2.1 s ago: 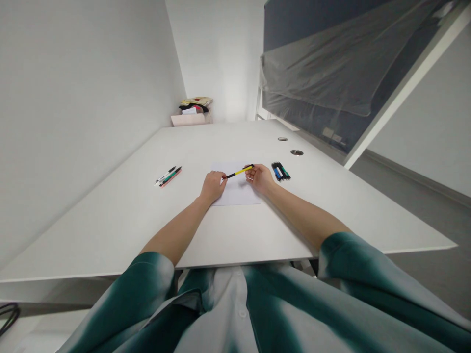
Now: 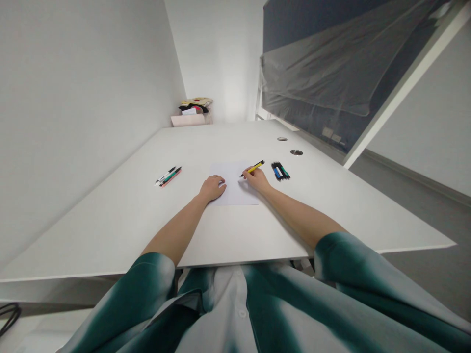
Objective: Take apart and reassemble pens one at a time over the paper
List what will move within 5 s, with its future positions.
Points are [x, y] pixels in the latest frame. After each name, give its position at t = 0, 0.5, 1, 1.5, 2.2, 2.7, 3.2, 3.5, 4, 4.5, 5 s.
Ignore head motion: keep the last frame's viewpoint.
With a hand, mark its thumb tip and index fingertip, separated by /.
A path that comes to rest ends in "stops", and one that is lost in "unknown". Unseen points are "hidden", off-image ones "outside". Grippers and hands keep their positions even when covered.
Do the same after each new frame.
yellow and black pen: [252, 169] [246, 173] [239, 173] [239, 173] [236, 178] [234, 187] [250, 174] [271, 169] stops
left hand: [224, 185]/[224, 183] [232, 183]/[233, 183] [225, 181]/[226, 181] [226, 181]/[228, 181] [222, 179]/[223, 179] [222, 180]/[225, 180] [222, 181]/[222, 172] [221, 180]/[221, 173] stops
right hand: [243, 173]/[243, 176] [234, 177]/[236, 178] [252, 164]/[244, 169] [253, 165]/[245, 167] [247, 164]/[243, 177] [233, 189]/[230, 188] [247, 177]/[247, 175] [269, 171]/[270, 170] [272, 172]/[270, 171] [272, 170]/[276, 166] [273, 170]/[275, 167]

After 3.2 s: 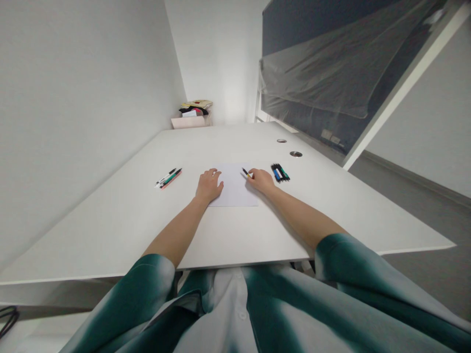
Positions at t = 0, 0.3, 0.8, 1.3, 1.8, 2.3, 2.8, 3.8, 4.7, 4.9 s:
yellow and black pen: [250, 176] [270, 170] [270, 170] [269, 170] [271, 170] [271, 168] [273, 174] stops
pink pen: [171, 179] [171, 179] [171, 179] [171, 179] [171, 179] [171, 179] [171, 179] [171, 179] [177, 179] [181, 179]
left hand: [222, 182]/[222, 174] [221, 182]/[221, 175] [221, 183]/[220, 176] [221, 183]/[220, 176] [220, 183]/[219, 177] [220, 184]/[218, 180] [222, 185]/[221, 178] [202, 179]/[199, 175] [188, 181]/[182, 176] [184, 180]/[183, 177]
right hand: [247, 179]/[247, 176] [269, 173]/[270, 171] [271, 173]/[270, 172] [272, 171]/[276, 167] [273, 172]/[275, 168] [273, 170]/[275, 168] [242, 182]/[241, 176] [241, 185]/[240, 181] stops

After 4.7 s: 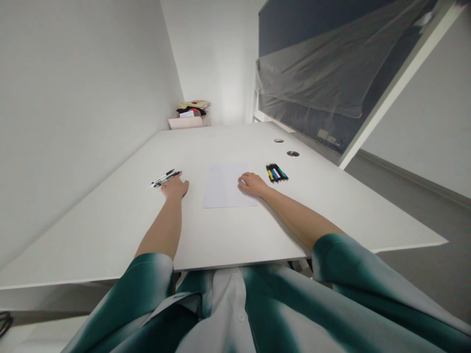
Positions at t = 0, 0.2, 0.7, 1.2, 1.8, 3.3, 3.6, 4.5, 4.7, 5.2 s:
pink pen: [174, 180] [179, 180] [184, 180] [200, 181] [229, 175] stops
left hand: [185, 182]/[180, 177] [181, 181]/[180, 178] [189, 179]/[186, 179] [191, 176]/[196, 176] [223, 180]/[224, 171] [216, 179]/[217, 178] [215, 177]/[216, 178] [213, 177]/[214, 179] stops
right hand: [239, 186]/[238, 181] [239, 186]/[238, 182] [239, 186]/[238, 181] [239, 186]/[238, 182] [237, 181]/[235, 180] [240, 175]/[243, 174] stops

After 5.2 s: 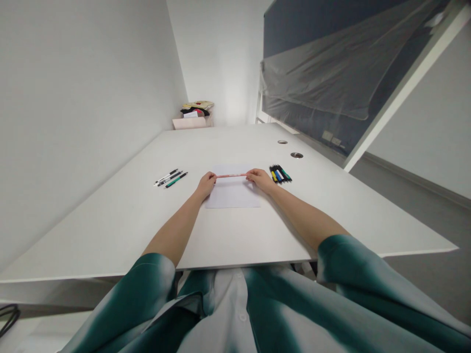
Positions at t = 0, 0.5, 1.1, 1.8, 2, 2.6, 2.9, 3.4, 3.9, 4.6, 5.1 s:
right hand: [244, 176]/[246, 176] [244, 175]/[247, 177] [244, 174]/[247, 177] [244, 173]/[248, 178] [244, 173]/[247, 179] [244, 171]/[248, 179] [244, 171]/[249, 179] [245, 170]/[249, 180] [246, 171]/[250, 182] [245, 173]/[248, 181] [241, 178]/[243, 185]

